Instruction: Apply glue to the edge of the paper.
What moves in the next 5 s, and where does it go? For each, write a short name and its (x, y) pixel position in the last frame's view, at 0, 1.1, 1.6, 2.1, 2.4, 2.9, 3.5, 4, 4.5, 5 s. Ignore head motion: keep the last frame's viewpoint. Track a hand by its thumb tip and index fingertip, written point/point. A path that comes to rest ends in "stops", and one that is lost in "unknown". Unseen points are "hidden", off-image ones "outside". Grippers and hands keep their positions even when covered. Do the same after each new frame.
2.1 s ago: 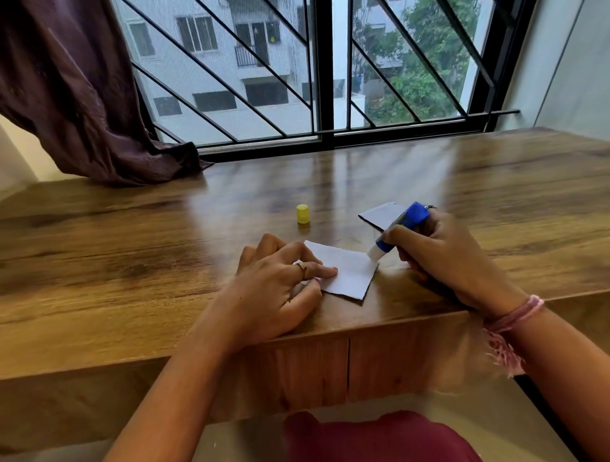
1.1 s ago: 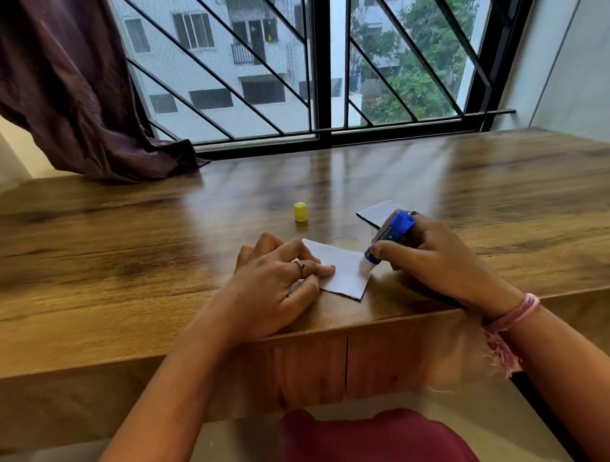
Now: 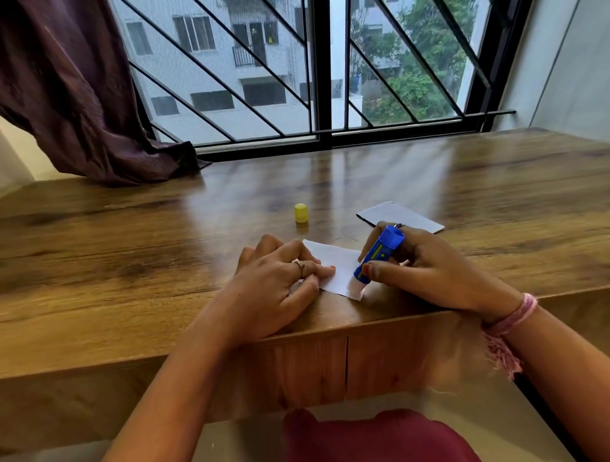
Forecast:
blue glue stick: (377, 257) (417, 212) (417, 214) (416, 216) (404, 219) (389, 230) (384, 237) (386, 234) (380, 241) (378, 242)
left hand: (318, 273)/(341, 264) (323, 269)/(340, 261) (311, 266)/(333, 263) (319, 267)/(350, 269) (317, 254)/(339, 237) (317, 258)/(335, 263) (315, 258)/(336, 261) (321, 263)/(335, 260) (328, 266)/(337, 263) (326, 265)/(336, 261)
right hand: (361, 266)/(360, 269) (404, 208)/(399, 221) (405, 209)/(400, 222) (402, 211)/(395, 226) (393, 218)/(390, 223) (376, 230)/(377, 231) (368, 240)/(372, 244) (370, 236)/(373, 241) (364, 245)/(369, 252) (361, 245)/(368, 251)

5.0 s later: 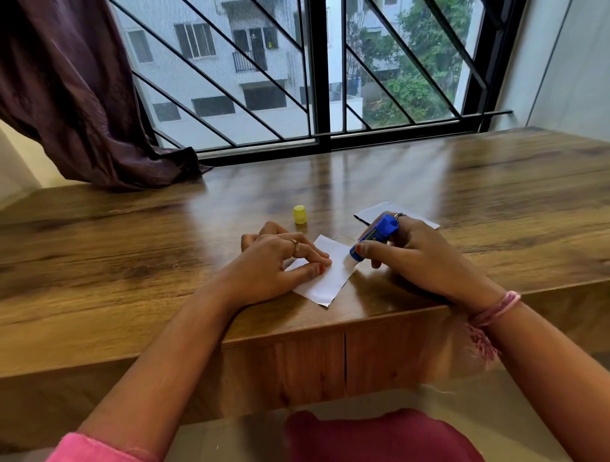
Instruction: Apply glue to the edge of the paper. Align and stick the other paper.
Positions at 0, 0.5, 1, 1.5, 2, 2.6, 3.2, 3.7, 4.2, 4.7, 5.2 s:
blue glue stick: (373, 241) (368, 247) (361, 260) (349, 265) (353, 269) (354, 267) (353, 265) (392, 218) (373, 224) (371, 222) (305, 180)
left hand: (323, 264)/(333, 260) (323, 265)/(332, 260) (323, 266)/(333, 259) (323, 265)/(333, 261) (323, 265)/(332, 259) (323, 265)/(333, 259) (322, 267)/(332, 259) (324, 264)/(335, 258) (307, 241)/(322, 240) (265, 220)/(266, 209) (262, 220)/(262, 211)
right hand: (357, 244)/(364, 250) (351, 255)/(358, 256) (345, 265)/(342, 259) (335, 275)/(340, 272) (338, 279)/(343, 275) (342, 276)/(344, 273) (339, 276)/(343, 272) (382, 216)/(375, 221) (371, 224)/(372, 217) (365, 227)/(363, 212) (299, 193)/(298, 178)

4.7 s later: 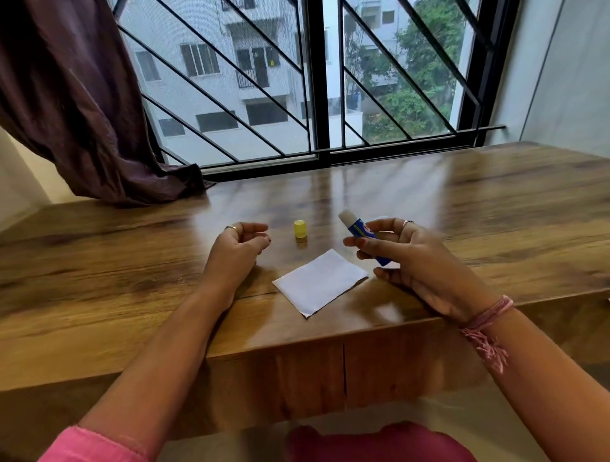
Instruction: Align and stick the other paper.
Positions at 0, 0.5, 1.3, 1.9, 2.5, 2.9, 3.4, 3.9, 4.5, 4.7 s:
blue glue stick: (365, 238) (303, 198) (276, 225) stops
white paper piece: (320, 282) (320, 282) (320, 282) (320, 282) (320, 282) (320, 282) (321, 281) (341, 278) (379, 276) (382, 277)
white paper piece: (389, 237) (389, 237) (389, 237) (389, 237) (389, 237) (389, 237) (396, 234) (401, 236) (397, 202) (400, 197)
left hand: (267, 234)/(268, 224) (264, 235)/(264, 226) (266, 242)/(267, 235) (268, 245)/(271, 236) (276, 244)/(274, 241) (301, 256)/(303, 254) (324, 266)/(321, 261) (345, 279)/(343, 263) (382, 279)/(388, 263) (380, 274)/(393, 260)
right hand: (360, 242)/(360, 227) (298, 209)/(297, 195) (279, 232)/(275, 215) (278, 235)/(275, 219) (337, 212)/(338, 196) (384, 225)/(399, 209) (380, 238)/(396, 209) (386, 238)/(397, 208) (398, 203)/(395, 196) (397, 198)/(393, 193)

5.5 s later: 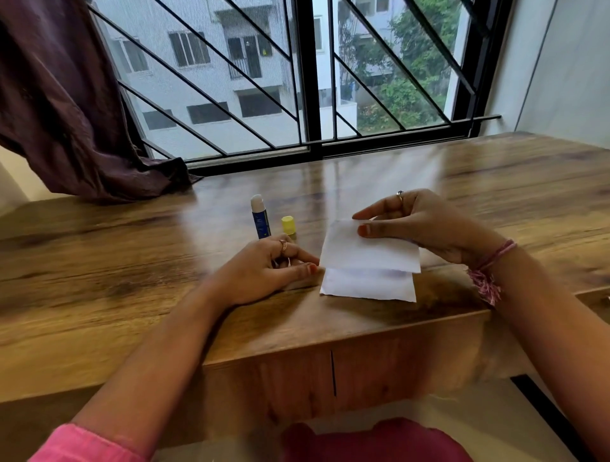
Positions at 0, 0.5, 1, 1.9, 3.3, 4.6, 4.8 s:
white paper piece: (370, 248) (369, 259) (368, 268) stops
right hand: (368, 234)/(356, 222) (363, 245)/(352, 232) (362, 251)/(349, 240) (362, 251)/(350, 241) stops

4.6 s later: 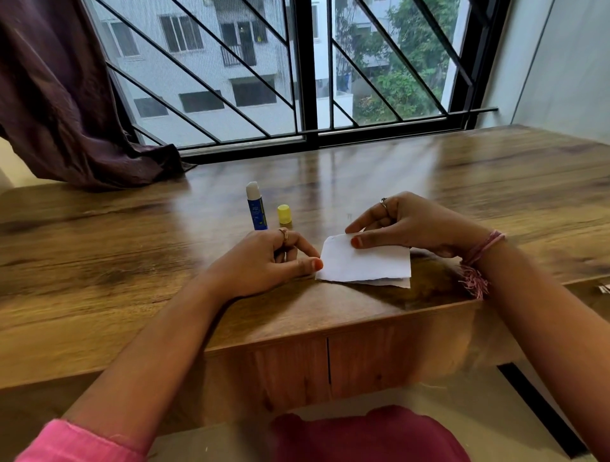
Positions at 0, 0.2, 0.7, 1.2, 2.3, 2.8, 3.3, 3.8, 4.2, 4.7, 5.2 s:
right hand: (355, 241)/(346, 233) (354, 241)/(347, 233) (354, 240)/(347, 233) (362, 241)/(350, 230) (369, 249)/(362, 233) (370, 250)/(364, 236) (369, 252)/(364, 236) (369, 253)/(364, 238) (368, 253)/(364, 237) (368, 259)/(361, 235) (370, 260)/(362, 238)

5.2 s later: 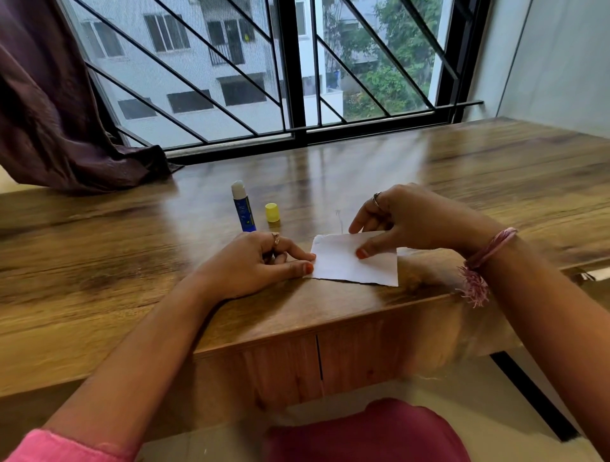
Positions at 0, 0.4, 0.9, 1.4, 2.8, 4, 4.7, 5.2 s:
left hand: (311, 266)/(314, 258) (312, 265)/(318, 255) (311, 265)/(316, 256) (308, 264)/(315, 258) (307, 261)/(317, 254) (406, 324)/(403, 278) (411, 317)/(402, 277) (414, 314)/(402, 280)
right hand: (358, 256)/(350, 234) (357, 255)/(348, 231) (344, 248)/(315, 264) (353, 247)/(309, 270) (425, 240)/(414, 250) (420, 277)/(389, 275) (414, 241)/(387, 239) (414, 242)/(387, 238)

